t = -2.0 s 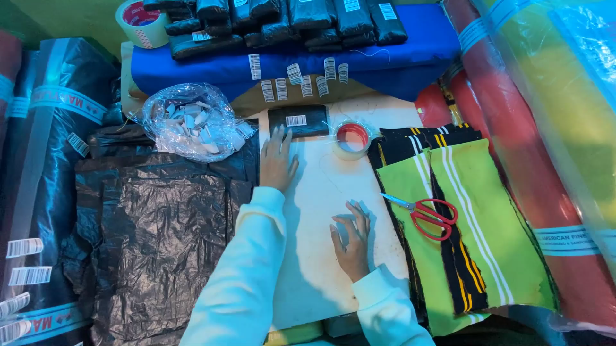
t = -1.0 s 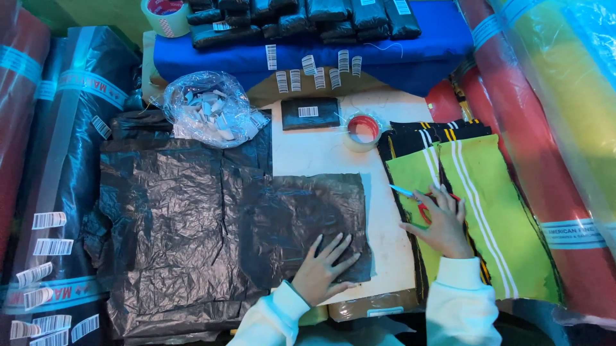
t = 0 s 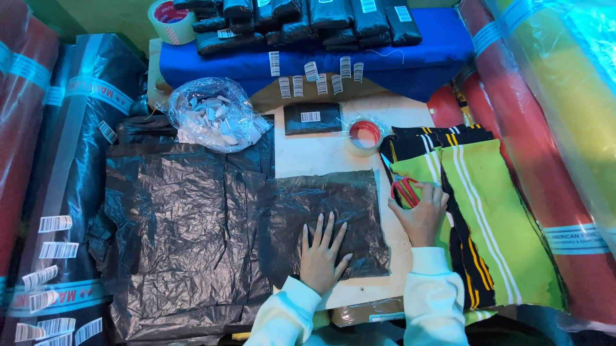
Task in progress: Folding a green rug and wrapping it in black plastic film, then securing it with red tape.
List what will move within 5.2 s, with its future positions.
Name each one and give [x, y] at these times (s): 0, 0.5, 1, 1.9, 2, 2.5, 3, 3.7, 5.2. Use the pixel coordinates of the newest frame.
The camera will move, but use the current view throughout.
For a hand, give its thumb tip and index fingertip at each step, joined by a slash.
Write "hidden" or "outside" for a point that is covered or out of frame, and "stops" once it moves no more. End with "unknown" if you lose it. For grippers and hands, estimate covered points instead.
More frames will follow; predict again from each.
green cloth strip with white stripes: [497, 221] [497, 221] [500, 220] [388, 243] [389, 244] [352, 234] [326, 233] [325, 232] [361, 217]
small black plastic sheet: [322, 227] [319, 188] stops
red-handled scissors: [401, 185] [411, 178] [412, 178] stops
left hand: [353, 254]/[346, 224] [353, 255]/[346, 225] [352, 254]/[345, 224] [325, 239]/[324, 237] [326, 240]/[325, 237] [284, 234]/[282, 222] [251, 234]/[249, 228] [248, 231]/[251, 239] [322, 256]/[318, 255]
right hand: [391, 201]/[415, 187] [415, 178]/[433, 178] [469, 160]/[471, 148] [438, 224]/[469, 208] [454, 227]/[487, 215] [437, 217]/[441, 217] [396, 207]/[400, 203] [393, 196]/[401, 194] [433, 192]/[437, 188]

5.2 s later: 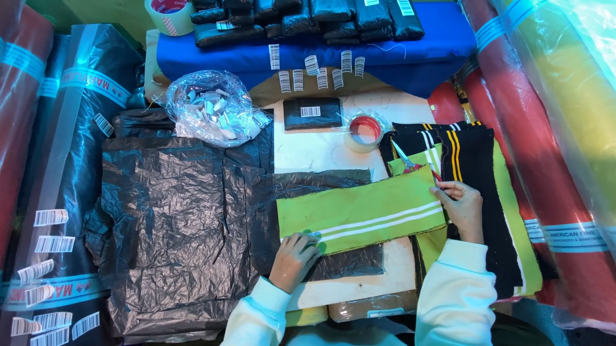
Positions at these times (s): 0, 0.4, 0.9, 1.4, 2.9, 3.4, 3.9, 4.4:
green cloth strip with white stripes: [360, 213] [360, 213] [332, 217] [379, 218] [281, 225] [274, 226] [295, 225] [288, 225]
left hand: [320, 252]/[316, 250] [323, 256]/[318, 252] [361, 221]/[366, 236] [288, 214]/[298, 211] [315, 223]/[310, 205] [308, 224]/[303, 204] [290, 224]/[282, 205] [280, 228]/[265, 208]
right hand: [432, 189]/[436, 185] [427, 196]/[434, 180] [360, 236]/[373, 227] [448, 194]/[444, 192] [386, 213]/[384, 207] [389, 215]/[393, 204] [387, 214]/[394, 202] [381, 219]/[386, 221]

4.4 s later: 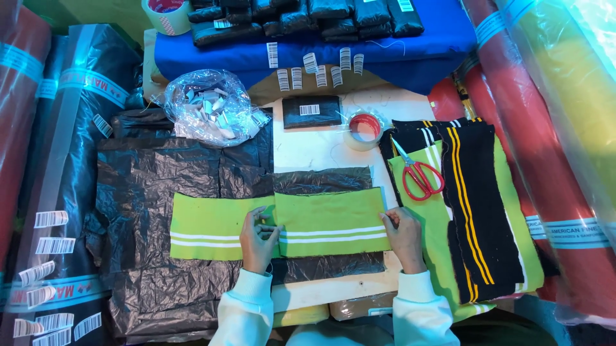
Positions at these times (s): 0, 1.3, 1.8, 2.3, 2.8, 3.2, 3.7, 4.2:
green cloth strip with white stripes: [287, 224] [293, 224] [274, 225] [274, 226] [340, 228] [327, 227] [324, 234] [328, 233]
left hand: [278, 227]/[264, 208] [287, 230]/[285, 219] [321, 238]/[311, 211] [329, 241]/[309, 210] [295, 229]/[306, 221] [288, 233]/[281, 231] [279, 235]/[257, 215] [276, 231]/[282, 226]
right hand: [379, 216]/[385, 219] [380, 218]/[386, 222] [342, 223]/[345, 202] [378, 228]/[389, 214] [392, 208]/[409, 200] [308, 259]/[308, 241] [370, 209]/[367, 196] [375, 220]/[375, 211]

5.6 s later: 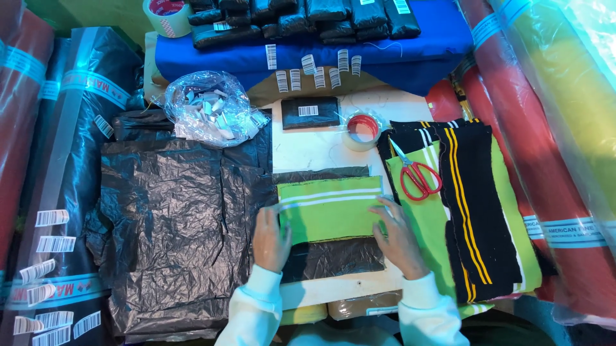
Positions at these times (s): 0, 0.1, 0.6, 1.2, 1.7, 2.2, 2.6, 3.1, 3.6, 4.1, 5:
green cloth strip with white stripes: [329, 209] [330, 208] [331, 206] [340, 206] [310, 202] [303, 207] [304, 207] [309, 206] [323, 204] stops
left hand: [287, 228]/[281, 208] [302, 219]/[305, 200] [335, 225]/[321, 188] [345, 228]/[347, 199] [283, 207]/[289, 212] [280, 208]/[277, 211] [282, 209]/[277, 211] [306, 206]/[305, 204] [343, 225]/[348, 212] [326, 209]/[329, 204] [328, 214]/[334, 191]
right hand: [377, 225]/[368, 212] [359, 218]/[349, 201] [342, 208]/[349, 183] [370, 224]/[387, 210] [308, 221]/[308, 212] [313, 222]/[311, 205] [312, 223]/[309, 202] [298, 254]/[321, 204] [366, 229]/[353, 199] [343, 232]/[329, 214] [340, 213]/[334, 198]

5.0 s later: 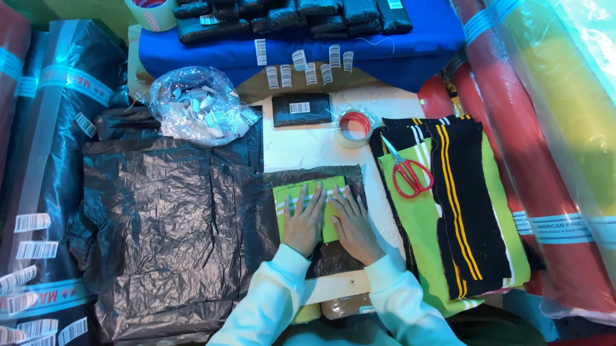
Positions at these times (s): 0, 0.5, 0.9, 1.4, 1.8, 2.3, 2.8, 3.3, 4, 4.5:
green cloth strip with white stripes: [312, 207] [313, 209] [313, 210] [292, 214] [299, 225] [321, 218] [323, 214] [310, 228] [306, 224] [303, 228]
left hand: [319, 215]/[326, 192] [331, 238]/[320, 195] [315, 222]/[318, 207] [278, 215]/[267, 200] [287, 222]/[276, 210] [308, 224]/[313, 203] [310, 218]/[316, 200] [299, 215]/[297, 211] [285, 202]/[288, 190] [276, 223]/[279, 211]
right hand: [332, 215]/[326, 199] [328, 219]/[347, 195] [332, 229]/[341, 222] [285, 251]/[285, 239] [304, 224]/[313, 207] [312, 228]/[328, 196] [319, 216]/[322, 187] [329, 217]/[335, 192] [305, 229]/[300, 212] [303, 233]/[298, 214]

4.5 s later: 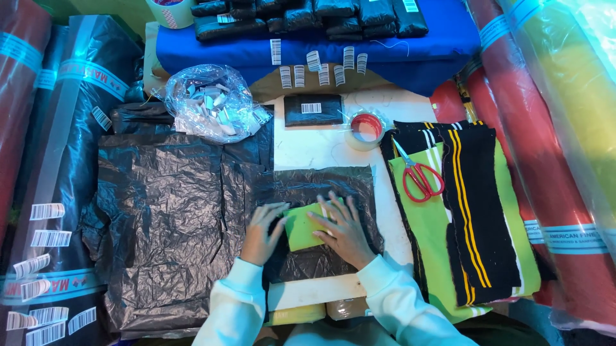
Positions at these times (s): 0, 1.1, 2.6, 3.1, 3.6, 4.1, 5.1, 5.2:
green cloth strip with white stripes: [312, 226] [312, 219] [316, 220] [315, 220] [314, 216] [313, 207] [321, 203] [321, 203]
small black plastic sheet: [316, 190] [316, 190] [316, 190] [315, 243] [312, 234] [317, 223] [320, 217] [321, 217]
left hand: [285, 220]/[289, 208] [300, 229]/[293, 221] [293, 212]/[292, 199] [263, 278]/[261, 260] [258, 222]/[259, 225] [312, 220]/[303, 206] [313, 209]/[313, 202] [311, 208]/[313, 202]
right hand: [311, 231]/[307, 211] [317, 222]/[315, 206] [321, 237]/[312, 224] [324, 238]/[314, 221] [321, 264]/[323, 230] [334, 225]/[335, 221] [360, 209]/[358, 210] [359, 210]/[358, 210]

